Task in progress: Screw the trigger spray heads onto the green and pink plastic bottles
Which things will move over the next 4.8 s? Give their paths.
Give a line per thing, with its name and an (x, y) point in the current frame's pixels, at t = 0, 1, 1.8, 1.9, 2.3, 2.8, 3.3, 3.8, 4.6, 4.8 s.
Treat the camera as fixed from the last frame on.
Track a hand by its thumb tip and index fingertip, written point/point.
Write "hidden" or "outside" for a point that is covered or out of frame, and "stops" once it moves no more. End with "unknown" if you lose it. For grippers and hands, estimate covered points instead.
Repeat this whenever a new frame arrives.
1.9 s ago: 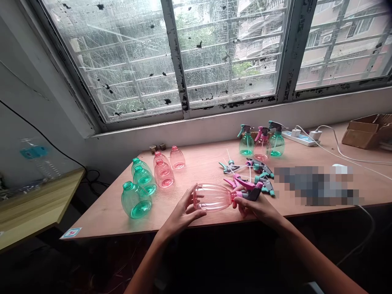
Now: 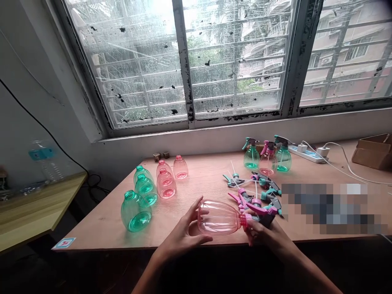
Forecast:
pink and black trigger spray head: (262, 215) (255, 208) (256, 209) stops
left hand: (210, 240)/(202, 198) (208, 234)/(199, 197) (208, 237)/(198, 196) (208, 238)/(198, 196) (207, 237)/(197, 196) (206, 237)/(197, 195) (204, 234)/(197, 197) (207, 239)/(198, 197) (210, 236)/(200, 196) (209, 235)/(202, 197)
right hand: (247, 218)/(246, 232) (242, 212)/(241, 222) (242, 212)/(241, 225) (242, 212)/(240, 224) (242, 210)/(240, 222) (241, 213)/(242, 222) (242, 210)/(238, 216) (242, 213)/(242, 221) stops

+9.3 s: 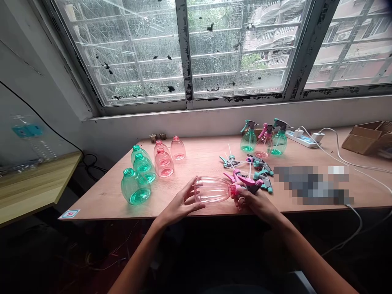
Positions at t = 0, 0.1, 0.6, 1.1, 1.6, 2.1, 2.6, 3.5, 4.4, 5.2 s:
right hand: (237, 188)/(233, 194) (237, 188)/(232, 191) (238, 186)/(235, 190) (238, 186)/(237, 190) (236, 185)/(236, 189) (234, 182)/(234, 187) (235, 183)/(236, 186) (235, 183)/(234, 188) stops

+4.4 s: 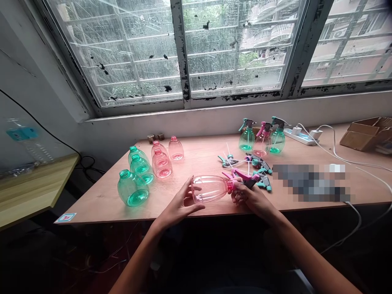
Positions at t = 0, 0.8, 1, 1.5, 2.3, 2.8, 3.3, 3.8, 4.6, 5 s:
pink plastic bottle: (209, 189) (209, 187) (208, 188) (208, 187) (209, 188) (209, 188) (210, 184) (210, 185) (216, 197) (215, 198)
pink and black trigger spray head: (246, 180) (246, 181) (246, 181) (245, 182) (244, 183) (245, 183) (246, 182) (246, 183) (259, 203) (259, 193)
left hand: (202, 206)/(193, 174) (203, 205)/(190, 173) (203, 204)/(193, 174) (201, 202)/(192, 173) (200, 198)/(193, 174) (199, 200)/(194, 174) (199, 198)/(194, 174) (198, 199)/(193, 173) (198, 200)/(199, 178) (199, 210)/(195, 175)
right hand: (234, 182)/(233, 188) (233, 183)/(232, 189) (233, 184)/(232, 189) (233, 184)/(231, 189) (234, 185)/(233, 189) (234, 184)/(231, 191) (235, 183)/(233, 194) (235, 184)/(232, 190) (243, 199)/(240, 197) (242, 192)/(242, 201)

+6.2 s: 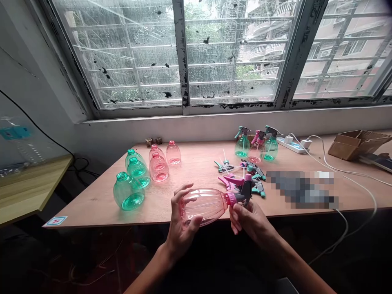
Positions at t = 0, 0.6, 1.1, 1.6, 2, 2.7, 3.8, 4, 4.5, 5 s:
pink plastic bottle: (204, 207) (235, 151) stops
pink and black trigger spray head: (241, 190) (250, 132) (237, 134) stops
pink plastic bottle: (159, 168) (159, 168) (159, 168) (159, 168) (159, 168) (190, 193) (197, 204) (199, 205) (200, 196) (197, 190)
pink and black trigger spray head: hidden (239, 193) (239, 193) (239, 193) (239, 193) (239, 193) (290, 176) (279, 177) (237, 186) (228, 183)
right hand: (232, 205)/(236, 222) (242, 145)/(246, 142) (233, 142)/(238, 141) (233, 144)/(240, 145) (236, 151)/(239, 156) (239, 199)/(239, 184) (304, 179)/(287, 167) (291, 180)/(275, 173) (236, 185)/(231, 183) (218, 185)/(219, 188)

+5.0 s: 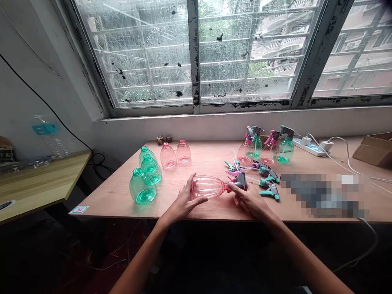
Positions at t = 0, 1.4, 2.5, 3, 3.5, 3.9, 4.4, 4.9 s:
pink and black trigger spray head: (239, 182) (247, 184) stops
left hand: (207, 199)/(197, 173) (205, 203)/(197, 175) (206, 207)/(202, 178) (205, 206)/(200, 175) (204, 206)/(197, 174) (204, 204)/(199, 175) (205, 208)/(200, 176) (204, 208)/(197, 175)
right hand: (230, 183)/(230, 186) (234, 190)/(235, 192) stops

